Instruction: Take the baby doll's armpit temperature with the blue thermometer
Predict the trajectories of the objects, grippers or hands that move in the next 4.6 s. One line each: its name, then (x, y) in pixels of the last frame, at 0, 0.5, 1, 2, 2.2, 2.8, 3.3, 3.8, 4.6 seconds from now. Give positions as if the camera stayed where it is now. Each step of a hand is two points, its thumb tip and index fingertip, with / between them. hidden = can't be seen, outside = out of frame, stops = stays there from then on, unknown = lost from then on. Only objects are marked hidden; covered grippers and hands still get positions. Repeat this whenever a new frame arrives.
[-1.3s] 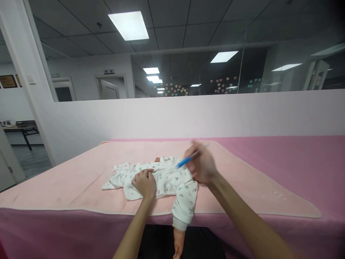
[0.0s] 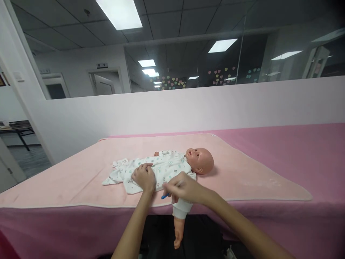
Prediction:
blue thermometer: (168, 193) (205, 182) (205, 184) (210, 181) stops
left hand: (147, 168)/(152, 165) (148, 168)/(154, 165) (177, 166)/(181, 161) (178, 162)/(179, 159) stops
right hand: (184, 163)/(186, 176) (213, 169)/(211, 176) (210, 168)/(210, 168) (183, 162)/(178, 160) stops

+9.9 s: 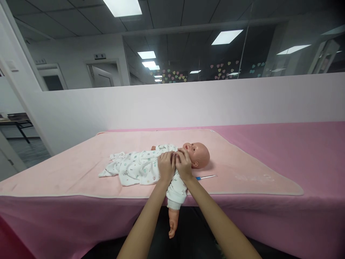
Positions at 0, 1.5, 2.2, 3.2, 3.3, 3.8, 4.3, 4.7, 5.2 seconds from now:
left hand: (174, 156)/(175, 155) (174, 156)/(176, 154) (175, 156)/(176, 154) (174, 156)/(175, 154) (174, 156)/(175, 154) (173, 156)/(175, 154) (173, 156)/(174, 153) (171, 155)/(173, 152) (161, 160)/(164, 158)

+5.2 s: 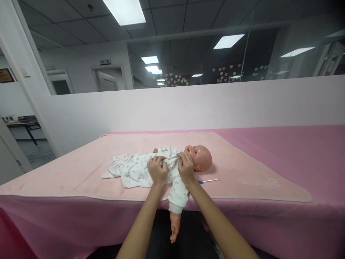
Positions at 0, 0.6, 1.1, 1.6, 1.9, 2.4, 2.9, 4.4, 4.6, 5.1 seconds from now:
left hand: (163, 163)/(166, 160) (166, 161)/(167, 161) (166, 162)/(168, 158) (167, 162)/(168, 161) (166, 162)/(167, 162) (166, 163)/(170, 161) (168, 161)/(170, 160) (156, 165)/(158, 164) (158, 167)/(159, 164) (155, 164)/(158, 163)
right hand: (182, 158)/(176, 155) (171, 164)/(169, 163) (172, 162)/(169, 162) (171, 162)/(169, 161) (170, 163)/(167, 162) (171, 162)/(170, 164) stops

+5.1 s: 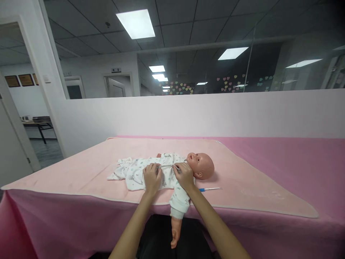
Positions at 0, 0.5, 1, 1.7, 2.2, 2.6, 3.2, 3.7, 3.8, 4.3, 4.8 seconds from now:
blue thermometer: (209, 189) (209, 189) (209, 189) (209, 189) (209, 189) (209, 189) (209, 189) (209, 189) (209, 189) (206, 188) (185, 154)
left hand: (159, 169)/(162, 168) (160, 170)/(163, 169) (161, 169)/(161, 170) (160, 170)/(160, 168) (160, 172)/(162, 171) (161, 173)/(162, 171) (156, 169)/(159, 167) (148, 159)/(149, 155) (160, 156)/(161, 153) (177, 172)/(178, 166) (168, 146)/(168, 146)
right hand: (175, 167)/(174, 168) (175, 166)/(174, 168) (175, 167)/(174, 168) (175, 167)/(174, 168) (175, 166)/(174, 168) (175, 166)/(174, 168) (175, 166)/(174, 168) (196, 174)/(191, 173) (207, 181)/(201, 180) (222, 189)/(218, 190) (196, 156)/(193, 158)

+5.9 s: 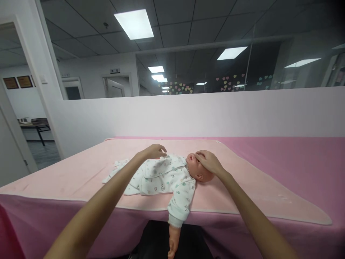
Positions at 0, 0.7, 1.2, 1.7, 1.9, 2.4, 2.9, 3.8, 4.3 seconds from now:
left hand: (166, 156)/(167, 153) (170, 156)/(165, 158) (169, 156)/(164, 159) stops
right hand: (197, 155)/(195, 157) (207, 158)/(197, 159) stops

